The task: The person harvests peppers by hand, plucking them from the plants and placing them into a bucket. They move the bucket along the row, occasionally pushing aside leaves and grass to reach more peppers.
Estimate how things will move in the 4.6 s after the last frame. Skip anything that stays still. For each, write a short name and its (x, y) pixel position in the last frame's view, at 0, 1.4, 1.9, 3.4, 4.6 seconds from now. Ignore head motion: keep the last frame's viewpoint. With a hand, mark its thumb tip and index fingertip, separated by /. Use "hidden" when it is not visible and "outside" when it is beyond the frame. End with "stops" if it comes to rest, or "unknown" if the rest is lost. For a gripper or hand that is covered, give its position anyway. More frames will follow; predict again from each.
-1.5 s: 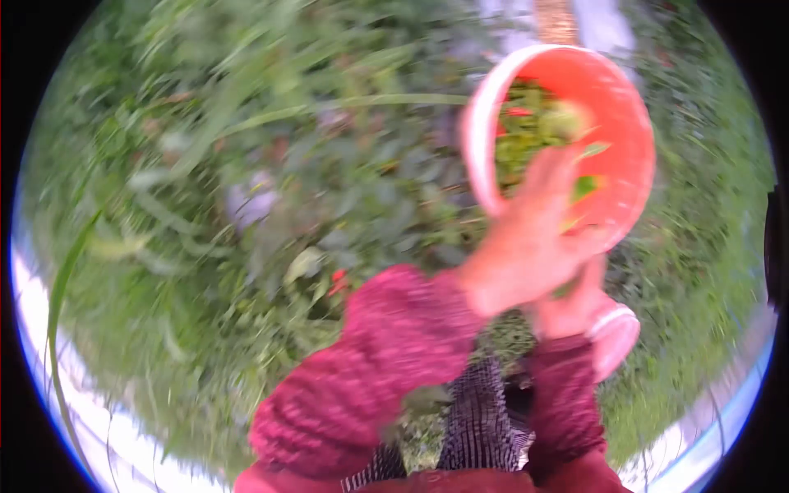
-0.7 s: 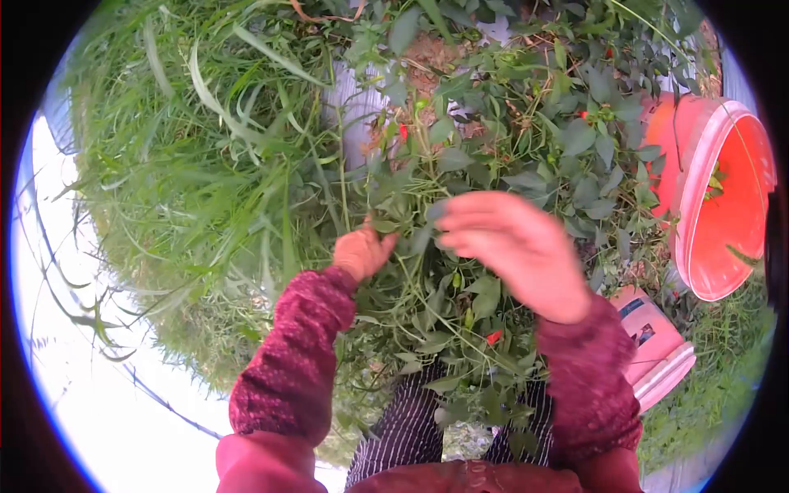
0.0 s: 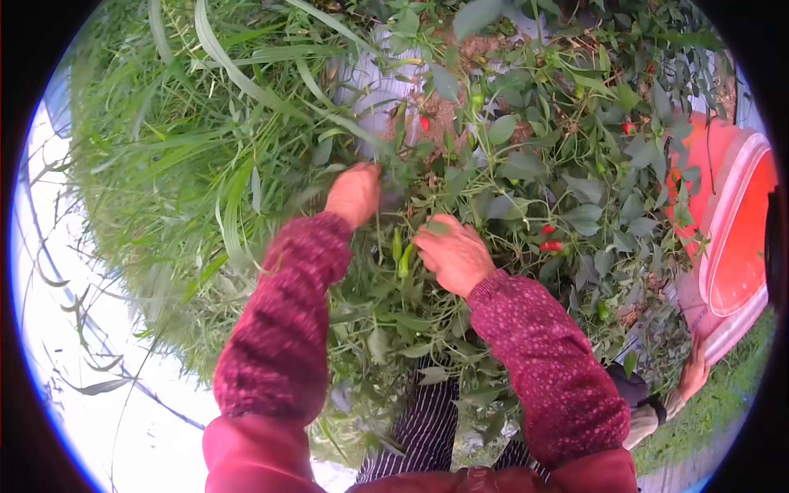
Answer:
leafy pepper plant branches: (401, 246) (397, 319) (387, 316) (366, 280) (393, 272)
left hand: (378, 180)/(375, 167) (452, 382)/(461, 359) (355, 295)/(338, 281) (316, 290)/(314, 286) (380, 195)/(384, 189)
right hand: (431, 257)/(422, 247) (402, 332)/(397, 312) (402, 331)/(397, 318) (374, 313)/(381, 310) (404, 326)/(398, 318)

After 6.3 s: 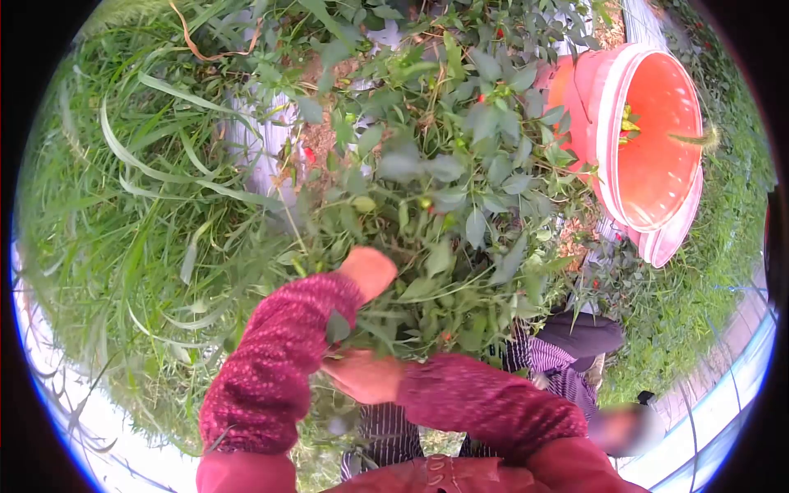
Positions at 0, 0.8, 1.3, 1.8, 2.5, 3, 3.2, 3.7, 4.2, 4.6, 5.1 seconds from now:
red chili pepper: (430, 210) (430, 210) (373, 266) (370, 280) hidden hidden hidden hidden hidden hidden hidden
leafy pepper plant branches: (370, 302) (333, 282) (345, 279) (381, 308) (382, 316) (330, 306) (317, 309) (340, 285) (395, 284) (368, 298) (377, 301)
left hand: (370, 280)/(378, 278) (273, 273)/(283, 270) (300, 293)/(309, 283) (362, 263)/(382, 240) (348, 321)/(372, 296) (243, 339)/(244, 314) (196, 306)/(198, 293) (169, 183)/(175, 168) (371, 188)/(371, 184) (361, 271)/(371, 251) (343, 304)/(347, 301)
right hand: (342, 382)/(334, 364) (378, 268)/(372, 241) (383, 249)/(370, 251) (397, 284)/(380, 264) (394, 342)/(383, 328) (418, 319)/(399, 307) (415, 324)/(404, 304) (401, 329)/(389, 308) (398, 331)/(391, 310) (389, 342)/(383, 324) (420, 309)/(414, 296)

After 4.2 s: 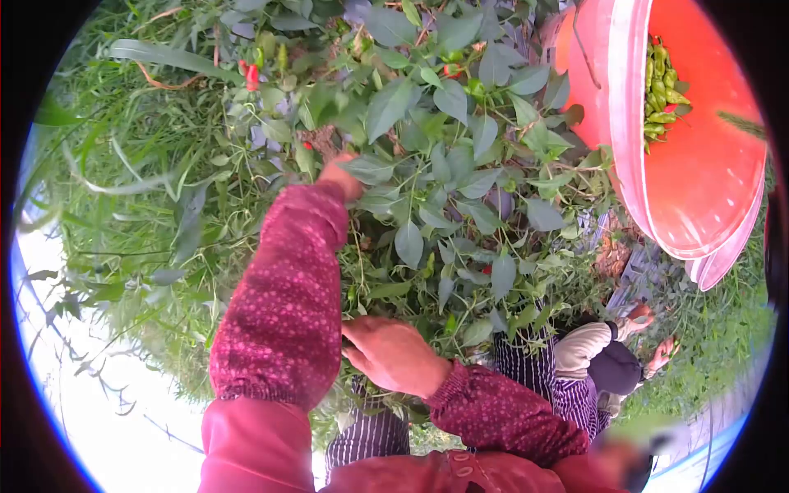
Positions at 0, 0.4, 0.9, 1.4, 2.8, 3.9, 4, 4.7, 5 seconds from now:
leafy pepper plant branches: (351, 302) (344, 303) (358, 303) (340, 314) (430, 268) (413, 253) (410, 254) (429, 236) (433, 228)
left hand: (359, 185)/(361, 179) (354, 272)/(366, 250) (334, 304)/(340, 301) (279, 319)/(286, 314) (476, 105)/(498, 78) (335, 169)/(366, 137) (325, 179)/(358, 146) (349, 136)/(352, 126) (351, 100)/(351, 94)
right hand: (347, 352)/(345, 329) (348, 358)/(346, 337) (399, 322)/(397, 306) (402, 352)/(393, 338) (420, 235)/(400, 235) (411, 253)/(415, 231) (414, 255)/(417, 234) (424, 243)/(416, 215) (427, 238)/(419, 211)

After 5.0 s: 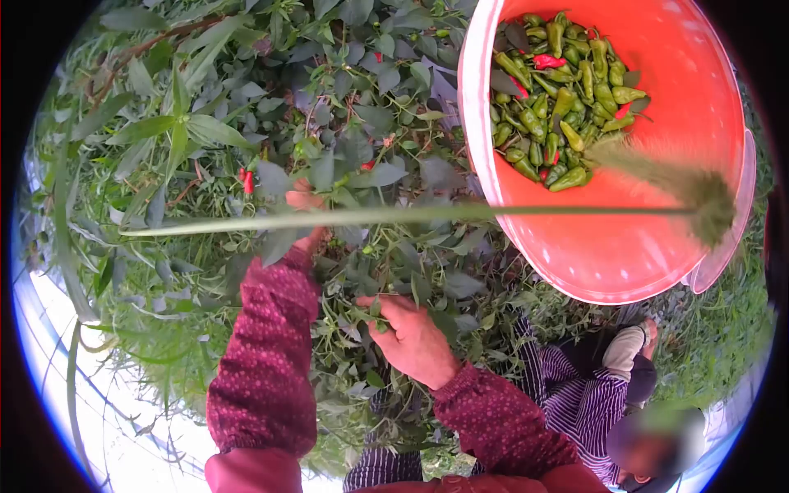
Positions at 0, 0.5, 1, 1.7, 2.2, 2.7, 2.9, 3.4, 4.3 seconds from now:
handful of green peppers: (380, 324) (376, 324) (370, 326) (372, 332) (367, 336) hidden hidden hidden hidden
green pepper: (302, 149) (302, 149) (302, 149) (327, 182) (284, 219) (412, 340) hidden hidden hidden
leafy pepper plant branches: (348, 335) (343, 340) (342, 345) (355, 352) (365, 356) (364, 418) (427, 410) stops
left hand: (316, 194)/(317, 185) (320, 196)/(324, 186) (354, 256)/(350, 249) (371, 188)/(367, 177) (337, 233)/(328, 221) (453, 363)/(456, 341) (398, 270)/(420, 225) (360, 262)/(368, 243) (381, 266)/(394, 249)
right hand: (372, 323)/(365, 302) (371, 323)/(364, 300) (368, 328)/(366, 304) (370, 336)/(368, 305) (367, 340)/(360, 294) (364, 366)/(363, 327) (439, 360)/(435, 317) (415, 243)/(408, 209) (434, 257)/(424, 226)

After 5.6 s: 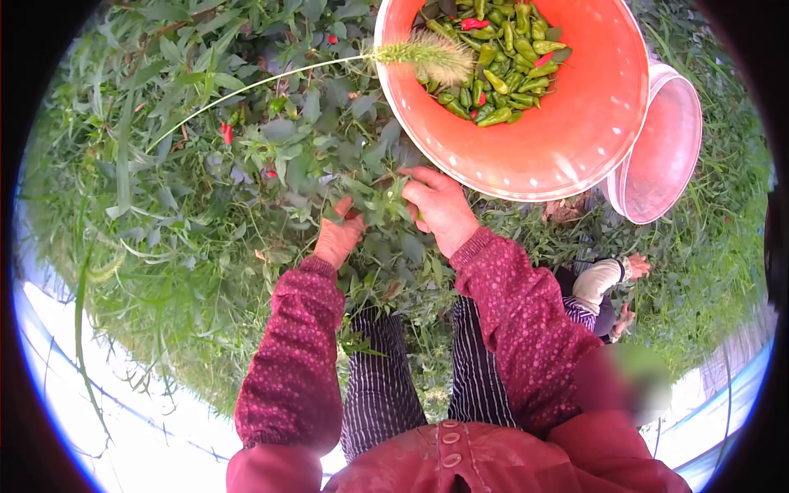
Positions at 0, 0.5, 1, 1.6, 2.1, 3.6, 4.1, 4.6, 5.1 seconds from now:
handful of green peppers: (417, 214) (437, 229) (474, 294) (500, 288) (503, 262) hidden (327, 260) hidden hidden
left hand: (365, 215)/(362, 199) (387, 229)/(380, 229) (367, 214)/(366, 215) (382, 223)/(377, 212) (382, 250)/(352, 244) (338, 391)/(334, 384) (289, 255)/(286, 216) (327, 217)/(331, 215) (345, 220)/(342, 225)
right hand: (399, 185)/(392, 178) (421, 213)/(412, 218) (463, 277)/(448, 277) (497, 272)/(485, 268) (498, 244)/(488, 241) (419, 379)/(403, 371) (322, 239)/(341, 231) (327, 221)/(331, 220) (332, 237)/(328, 242)

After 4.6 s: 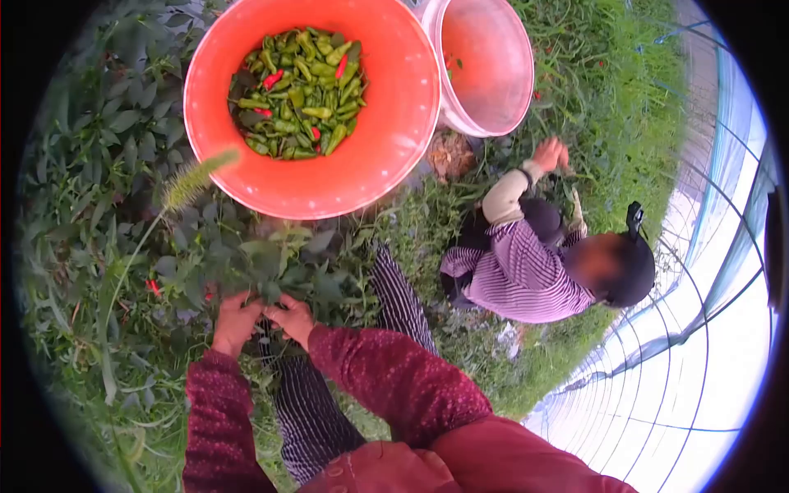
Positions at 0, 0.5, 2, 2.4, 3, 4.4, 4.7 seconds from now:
left hand: (260, 304)/(263, 300) (274, 297)/(275, 301) (233, 299)/(231, 286) (175, 233)/(171, 229) (207, 265)/(201, 261) (174, 291)/(168, 284) (201, 326)/(192, 313)
right hand: (264, 306)/(267, 304) (274, 315)/(275, 321) (218, 279)/(202, 270) (257, 292)/(242, 280) (246, 294)/(234, 280) (222, 307)/(215, 293) (222, 309)/(210, 296)

